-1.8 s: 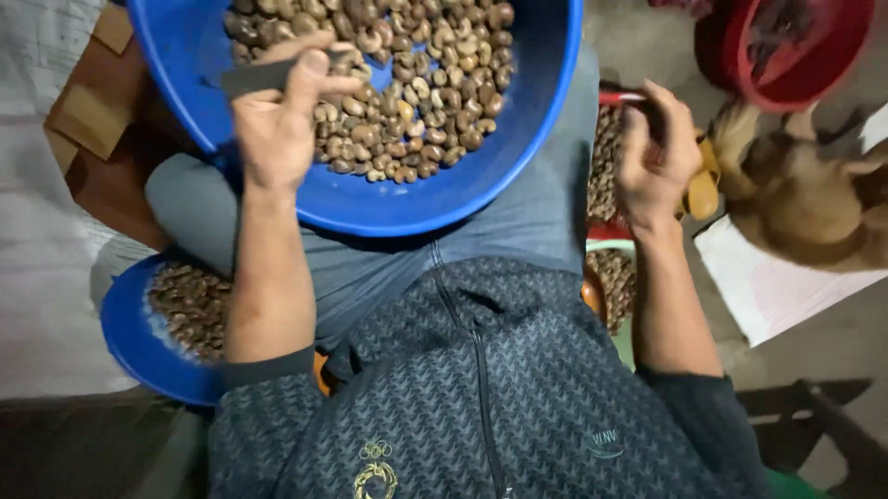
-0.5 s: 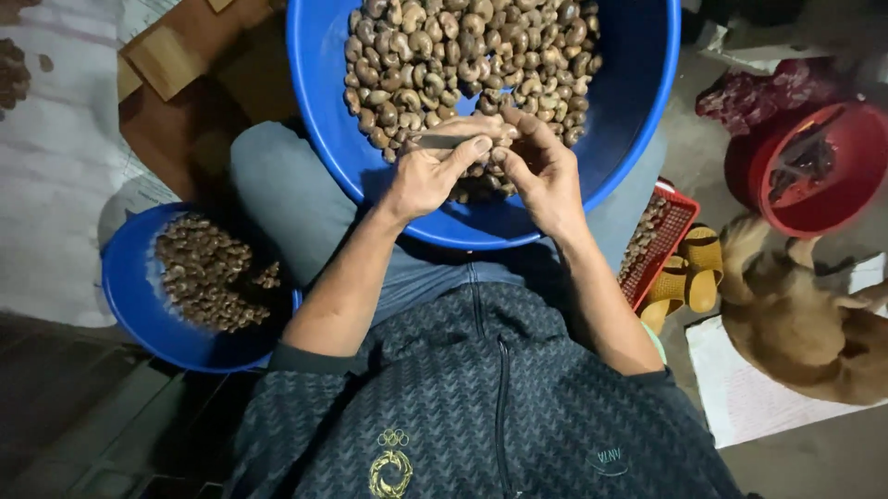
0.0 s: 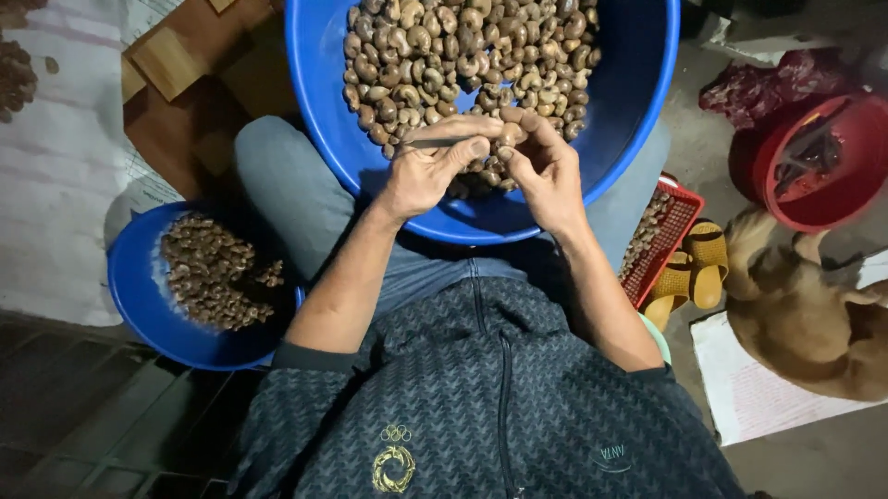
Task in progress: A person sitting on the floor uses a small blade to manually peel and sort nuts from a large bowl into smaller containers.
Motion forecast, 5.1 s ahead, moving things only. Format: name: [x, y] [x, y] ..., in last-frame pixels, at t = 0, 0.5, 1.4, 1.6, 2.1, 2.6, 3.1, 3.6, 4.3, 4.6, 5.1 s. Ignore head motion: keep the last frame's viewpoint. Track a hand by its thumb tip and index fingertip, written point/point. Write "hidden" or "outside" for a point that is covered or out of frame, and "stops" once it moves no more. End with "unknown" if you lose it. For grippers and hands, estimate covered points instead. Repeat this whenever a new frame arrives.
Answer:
small metal blade: [441, 141] [441, 147] [448, 143] [447, 141] [457, 153] [457, 152] [447, 145] [456, 155] [446, 147] [451, 154] [437, 130]
brown cashew nut: [509, 136] [511, 138] [509, 140] [511, 140] [515, 144] [515, 146] [505, 135] [510, 136] [506, 133] [531, 145] hidden
left hand: [486, 142]/[500, 129] [490, 150]/[503, 136] [491, 146]/[503, 134] [493, 143]/[504, 131] [508, 151]/[519, 140] [506, 148]/[517, 137] [491, 146]/[501, 122] [502, 151]/[511, 129] [489, 149]/[499, 122] [494, 150]/[504, 127] [479, 124]/[487, 107]
right hand: [502, 154]/[506, 116] [503, 156]/[505, 113] [495, 156]/[504, 118] [496, 152]/[506, 116] [497, 147]/[518, 132] [498, 147]/[519, 133] [512, 139]/[502, 123] [513, 144]/[515, 119] [506, 148]/[515, 133] [545, 153]/[544, 142] [633, 300]/[630, 306]

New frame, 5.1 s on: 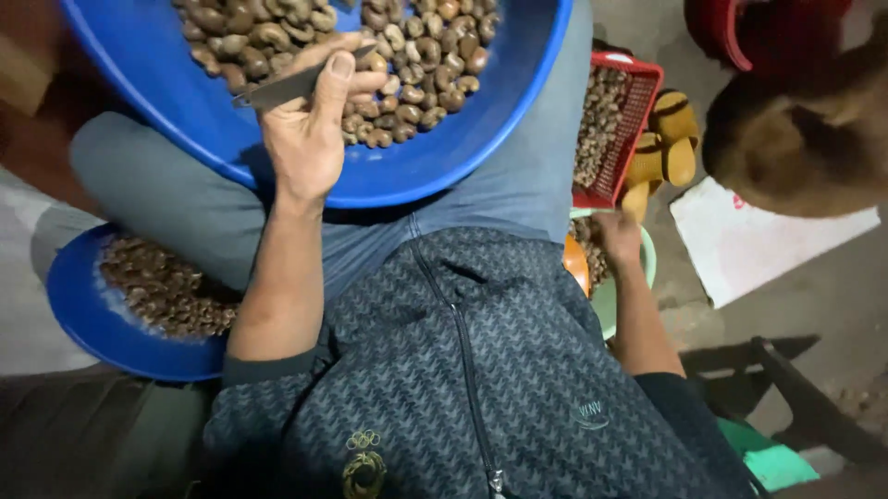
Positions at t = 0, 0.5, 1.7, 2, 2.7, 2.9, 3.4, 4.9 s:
small metal blade: [294, 86] [222, 51] [310, 110] [313, 108] [308, 110] [310, 111] [306, 117] [309, 109]
brown cashew nut: hidden hidden [389, 91] [383, 77] [376, 87] [376, 89] [389, 73] [378, 81]
left hand: [344, 65]/[350, 37] [264, 32]/outside [365, 96]/[373, 74] [364, 102]/[372, 79] [363, 102]/[367, 78] [362, 103]/[366, 78] [365, 106]/[369, 80] [366, 95]/[373, 72]
right hand: [599, 211]/[598, 217] [632, 129]/[652, 117] [396, 88]/[381, 50] [388, 105]/[375, 47] [372, 116]/[372, 61] [371, 116]/[371, 68] [397, 97]/[390, 55] [381, 103]/[375, 55]

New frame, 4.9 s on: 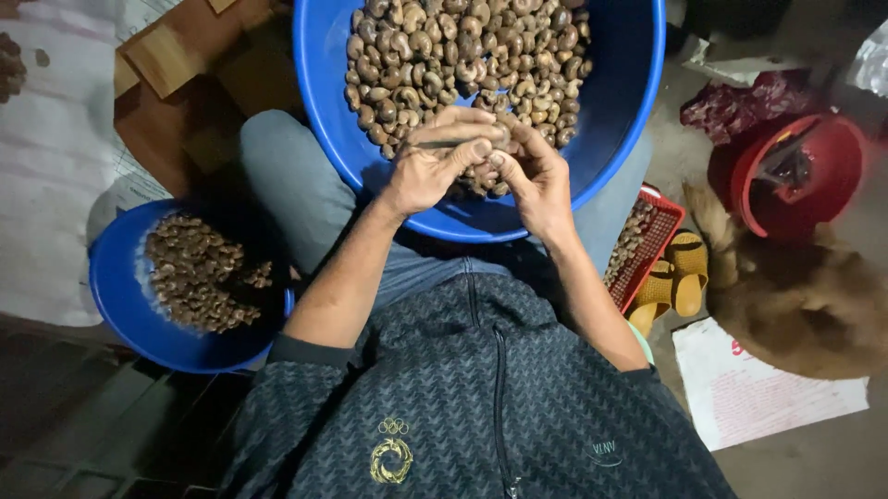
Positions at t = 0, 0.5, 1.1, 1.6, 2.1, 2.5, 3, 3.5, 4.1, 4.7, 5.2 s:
small metal blade: [444, 143] [443, 140] [442, 140] [446, 144] [454, 150] [445, 145] [446, 146] [445, 149] [451, 131] [387, 86] [375, 89]
left hand: [491, 143]/[501, 130] [487, 138]/[497, 128] [488, 143]/[498, 131] [494, 146]/[502, 133] [493, 145]/[502, 134] [493, 145]/[501, 135] [493, 144]/[503, 133] [494, 144]/[504, 135] [485, 129]/[494, 113] [422, 84]/[434, 65] [411, 83]/[422, 69]
right hand: [491, 154]/[498, 120] [489, 157]/[495, 125] [498, 149]/[496, 119] [504, 153]/[503, 119] [497, 158]/[504, 121] [496, 158]/[507, 125] [501, 156]/[515, 131] [502, 156]/[517, 136] [646, 268]/[656, 262] [668, 247]/[684, 236] [467, 87]/[465, 46]

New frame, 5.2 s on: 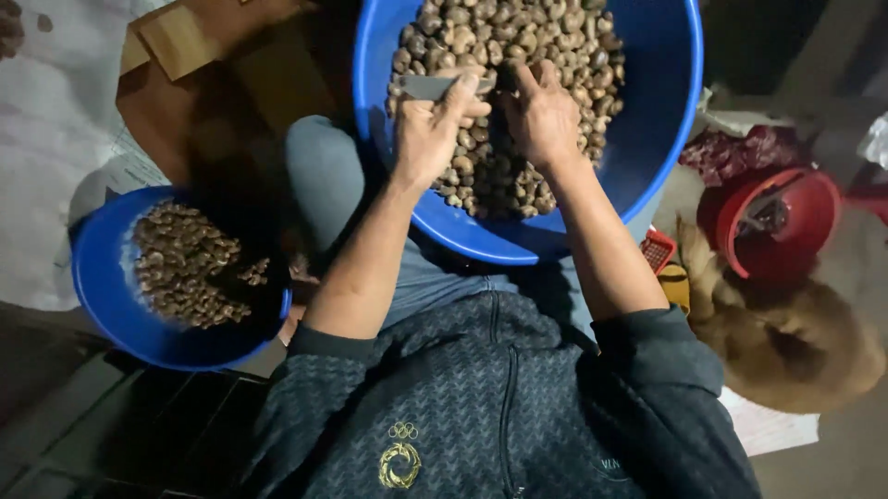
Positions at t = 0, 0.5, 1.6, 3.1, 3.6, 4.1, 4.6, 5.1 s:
small metal blade: [433, 87] [468, 111] [497, 137] [499, 152] [495, 156] [507, 156] stops
brown cashew nut: hidden [518, 116] [550, 147] [554, 154] [555, 154] [559, 155] [552, 162] [554, 161]
left hand: [470, 86]/[480, 75] [503, 107]/[514, 97] [538, 145]/[553, 136] [537, 157]/[552, 146] [542, 160]/[555, 145] [548, 163]/[560, 153] [546, 159]/[560, 151] [538, 157]/[555, 150]
right hand: [510, 100]/[516, 60] [520, 124]/[514, 114] [561, 150]/[554, 126] [554, 164]/[552, 140] [560, 167]/[551, 134] [550, 170]/[563, 139] [536, 170]/[563, 150] [543, 169]/[565, 158]

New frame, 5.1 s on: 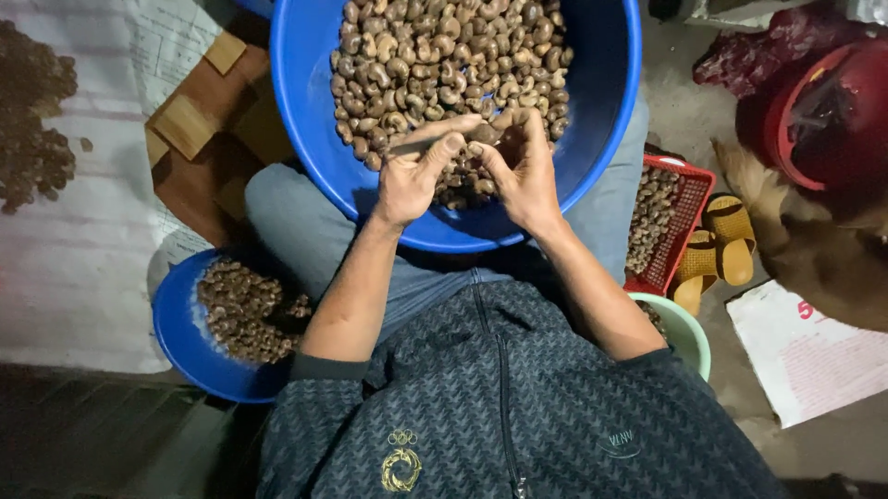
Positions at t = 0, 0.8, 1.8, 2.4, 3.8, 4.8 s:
small metal blade: [422, 143] [420, 143] [409, 122] [336, 74] [416, 132] [418, 139]
left hand: [459, 137]/[476, 124] [459, 136]/[475, 123] [437, 113]/[451, 96] [379, 72]/[383, 48] [457, 129]/[470, 115] [462, 137]/[474, 126]
right hand: [482, 144]/[501, 126] [486, 140]/[494, 105] [704, 201]/[701, 188] [671, 261]/[683, 255] [477, 130]/[479, 97] [475, 143]/[485, 113]

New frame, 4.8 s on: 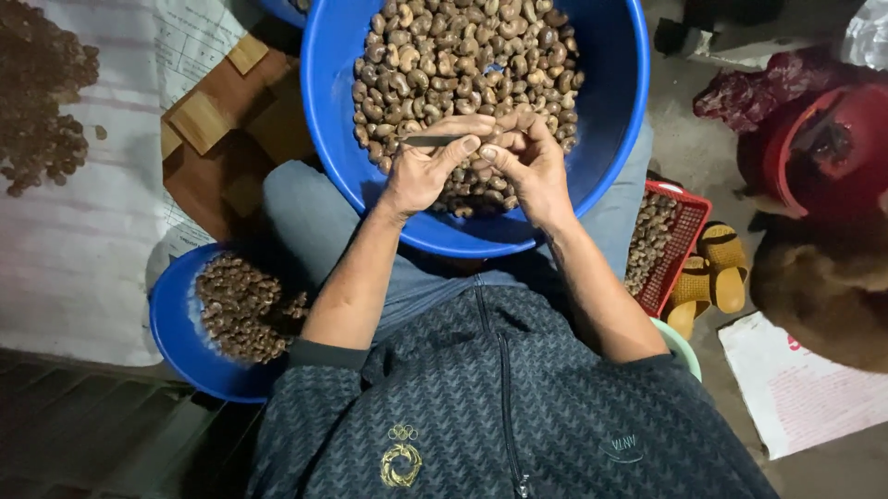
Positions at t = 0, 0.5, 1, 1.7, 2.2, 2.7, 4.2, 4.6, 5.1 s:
small metal blade: [436, 140] [431, 141] [425, 138] [433, 137] [440, 139] [443, 134] [436, 129] [413, 124] [395, 121]
left hand: [478, 140]/[490, 130] [477, 141]/[490, 131] [472, 136]/[485, 126] [477, 138]/[489, 127] [481, 139]/[493, 127] [491, 133]/[503, 124] [467, 123]/[475, 107] [448, 117]/[452, 96] [429, 113]/[433, 95]
right hand: [488, 148]/[499, 121] [496, 147]/[506, 122] [492, 150]/[501, 123] [488, 152]/[503, 124] [494, 150]/[510, 129] [505, 143]/[509, 122] [688, 284]/[694, 283] [659, 320]/[673, 321] [524, 109]/[520, 84]

